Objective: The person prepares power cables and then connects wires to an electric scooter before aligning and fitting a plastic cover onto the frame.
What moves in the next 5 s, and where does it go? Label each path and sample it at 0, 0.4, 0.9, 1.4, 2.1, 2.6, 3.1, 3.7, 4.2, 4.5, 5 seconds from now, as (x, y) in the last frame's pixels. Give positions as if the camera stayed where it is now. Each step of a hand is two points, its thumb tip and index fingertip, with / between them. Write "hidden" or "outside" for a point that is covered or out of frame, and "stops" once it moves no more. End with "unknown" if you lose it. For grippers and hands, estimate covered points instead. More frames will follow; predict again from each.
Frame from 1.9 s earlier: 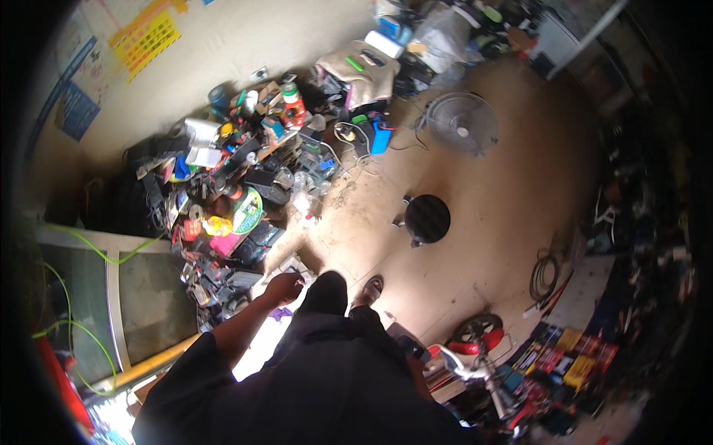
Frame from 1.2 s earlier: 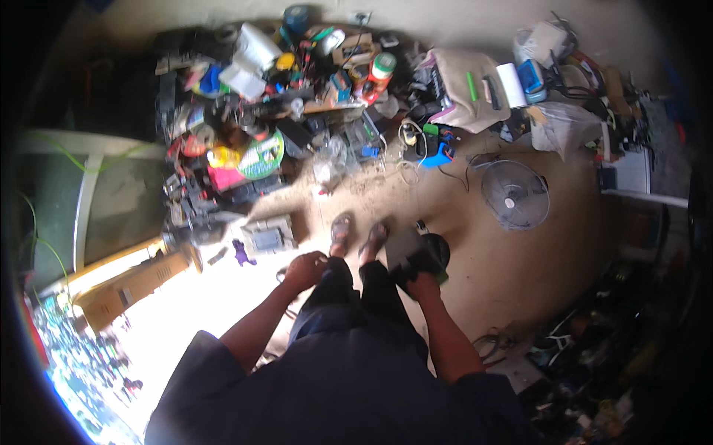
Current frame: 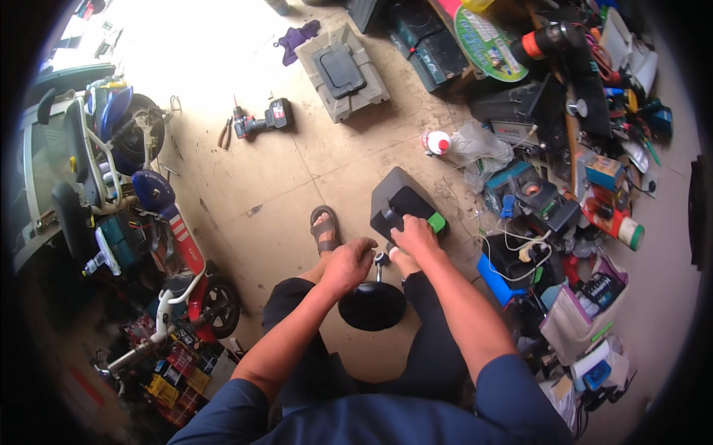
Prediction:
black and green battery pack: (405, 206) (398, 206) (405, 226) (405, 220) (407, 216) (406, 209) (402, 213) (407, 219) (409, 221) stops
yellowish power strip with white cables: (530, 250) (530, 250) (530, 250) (530, 250) hidden hidden (532, 251) (504, 259) (496, 243) (493, 235) (511, 235)
left hand: (372, 254)/(374, 245) (391, 228)/(399, 232) (403, 199)/(409, 194) (404, 203)/(405, 194) (416, 208)/(411, 207) (419, 200)/(412, 198) (394, 203)/(397, 203) (402, 203)/(404, 200) (395, 212)/(399, 211) (390, 216)/(395, 215) (393, 219)/(398, 223)
right hand: (395, 230)/(405, 226) (402, 240)/(410, 236) (426, 244)/(435, 236) (541, 253)/(543, 257) (537, 233)/(541, 236) (529, 226)/(531, 228) (535, 267)/(538, 264) (517, 267)/(530, 264) (513, 227)/(517, 227) (509, 221)/(511, 221) (525, 231)/(522, 228)

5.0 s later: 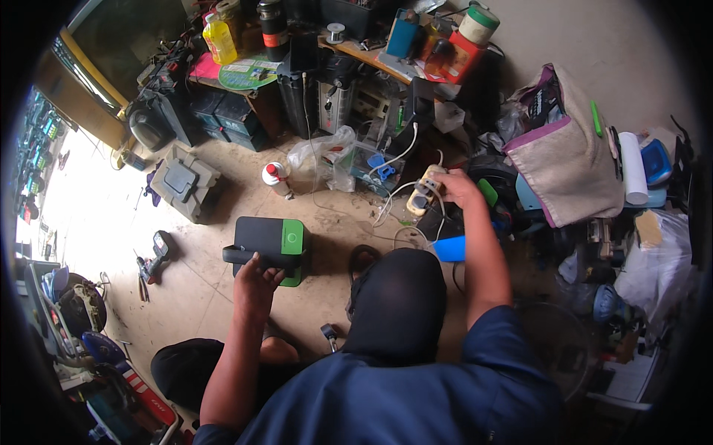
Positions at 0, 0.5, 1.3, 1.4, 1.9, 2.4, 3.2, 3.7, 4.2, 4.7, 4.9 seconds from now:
yellowish power strip with white cables: (424, 191) (468, 170) (458, 173) (452, 170) (456, 183) (472, 164) (471, 160) (481, 155) stops
left hand: (254, 255)/(264, 257) (249, 241)/(261, 237) (449, 222)/(440, 195) (450, 223)/(442, 197) (448, 234)/(445, 224) (431, 228)/(424, 215) (477, 241)/(480, 219) (421, 260)/(417, 235) (310, 245)/(306, 238) (259, 244)/(261, 251) (245, 229)/(252, 231)
right hand: (432, 173)/(430, 176) (483, 156)/(467, 153) (475, 155)/(462, 159) (471, 154)/(458, 158) (489, 161)/(462, 169) (495, 151)/(474, 153) (479, 173)/(481, 160) (510, 165)/(509, 146) (516, 152)/(509, 144) (521, 149)/(511, 143) (524, 150)/(511, 143)

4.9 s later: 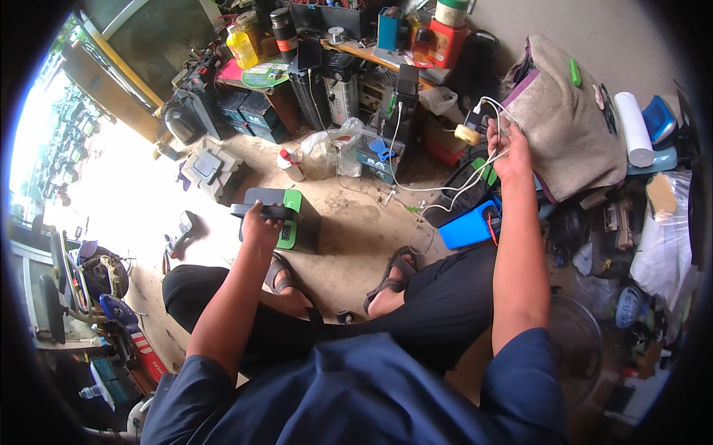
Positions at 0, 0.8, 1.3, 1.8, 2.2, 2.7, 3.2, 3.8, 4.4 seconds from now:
black and green battery pack: (276, 218) (358, 211) (406, 201) (404, 188) (403, 194) (403, 194) (403, 194) (403, 194) (383, 216)
yellowish power strip with white cables: (468, 132) (468, 133) (472, 133) (468, 129) (464, 122) (454, 142) (434, 164) (461, 149) (460, 151)
left hand: (256, 201)/(264, 206) (346, 209)/(334, 212) (396, 215)/(385, 218) (393, 198)/(382, 197) (404, 150)/(394, 141) (418, 113)/(433, 114) (411, 97)/(422, 96) (398, 129)/(407, 133) (368, 216)/(349, 202)
right hand: (513, 121)/(499, 117) (512, 116)/(500, 114) (524, 118)/(506, 119) (526, 119)/(504, 117) (523, 116)/(500, 110) (499, 116)/(477, 120) (461, 118)/(446, 137) (480, 113)/(477, 123) (487, 111)/(482, 120)

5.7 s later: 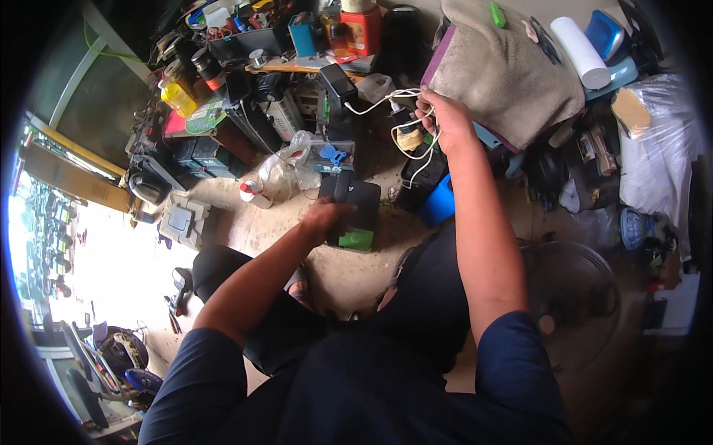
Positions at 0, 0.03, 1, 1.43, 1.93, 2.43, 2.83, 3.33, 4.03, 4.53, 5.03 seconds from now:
black and green battery pack: (351, 214) (352, 212) (376, 169) (362, 168) (364, 158) (374, 143) (384, 145) (381, 142) (377, 143) (384, 146) (379, 150)
yellowish power strip with white cables: (409, 137) (409, 137) (406, 123) (401, 122) (394, 116) (397, 106) (398, 103) (406, 102) (404, 106) (390, 111) (381, 128)
left hand: (356, 206)/(353, 209) (358, 203)/(353, 209) (386, 166)/(379, 175) (390, 168)/(383, 177) (395, 150)/(391, 159) (396, 135)/(395, 140) (399, 125)/(397, 132) (399, 121)/(396, 124) (363, 132)/(355, 130) (356, 138)/(359, 144) (350, 155)/(352, 164)
right hand: (424, 89)/(421, 96) (423, 89)/(420, 96) (421, 78)/(416, 89) (424, 78)/(420, 89) (419, 73)/(416, 84) (423, 66)/(419, 78) (420, 60)/(416, 69) (432, 64)/(426, 72) (429, 65)/(424, 73) (407, 72)/(402, 81) (409, 115)/(405, 126)

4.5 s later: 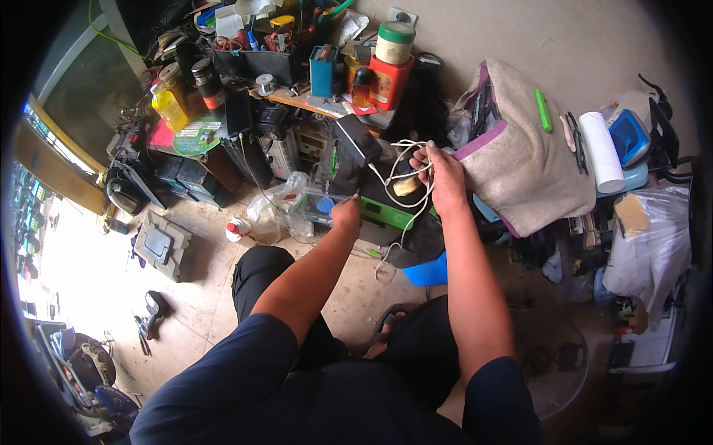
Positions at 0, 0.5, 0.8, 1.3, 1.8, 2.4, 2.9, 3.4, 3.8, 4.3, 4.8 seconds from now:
yellowish power strip with white cables: (405, 184) (389, 195) (390, 193) (394, 185) (389, 182) (389, 182) hidden hidden hidden hidden hidden
left hand: (355, 192)/(356, 197) (347, 210)/(348, 218) (335, 183)/(338, 193) (305, 229)/(305, 226) (216, 365)/(226, 358) outside/(211, 441) outside outside outside outside outside
right hand: (431, 144)/(421, 150) (421, 185)/(412, 194) (411, 180)/(405, 191) (412, 181)/(412, 182) (362, 268)/(362, 263) (268, 355)/(260, 349) (227, 361)/(226, 356) (189, 352)/(188, 350) (125, 378)/(130, 376) (137, 433)/(131, 434) (150, 429)/(149, 432)

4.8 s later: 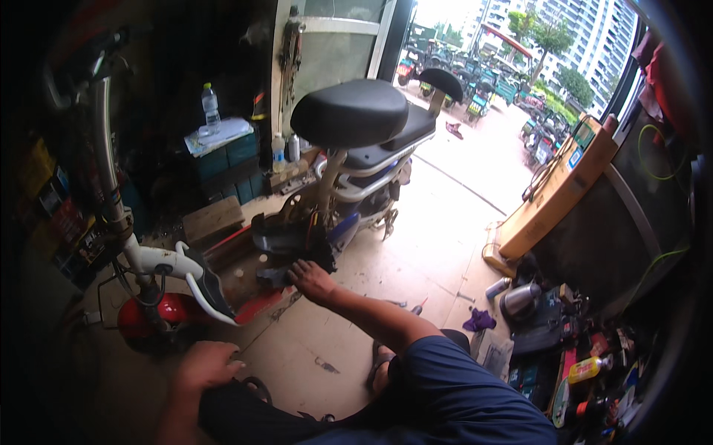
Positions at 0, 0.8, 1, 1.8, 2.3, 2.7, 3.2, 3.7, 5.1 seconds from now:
black plastic scooter cover: (290, 243) (303, 218) (298, 217) (299, 220) (261, 210) (266, 213) (249, 208) (256, 221) (286, 265)
red scooter wire with connector: hidden hidden hidden hidden (300, 213) (300, 213) (300, 213) (300, 213) (320, 235)
left hand: (241, 369)/(233, 353) (279, 231)/(268, 238) (270, 218)/(269, 225) (271, 208)/(273, 209) (248, 194)/(262, 197) (256, 189)/(264, 191) (242, 196)/(253, 197) (253, 210)/(265, 208) (314, 227)/(306, 225)
right hand: (295, 281)/(288, 271) (312, 224)/(306, 216) (307, 227)/(302, 222) (311, 216)/(303, 214) (369, 201)/(361, 203) (371, 205)/(363, 206) (339, 223)/(334, 222) (322, 231)/(316, 234) (305, 255)/(303, 249)

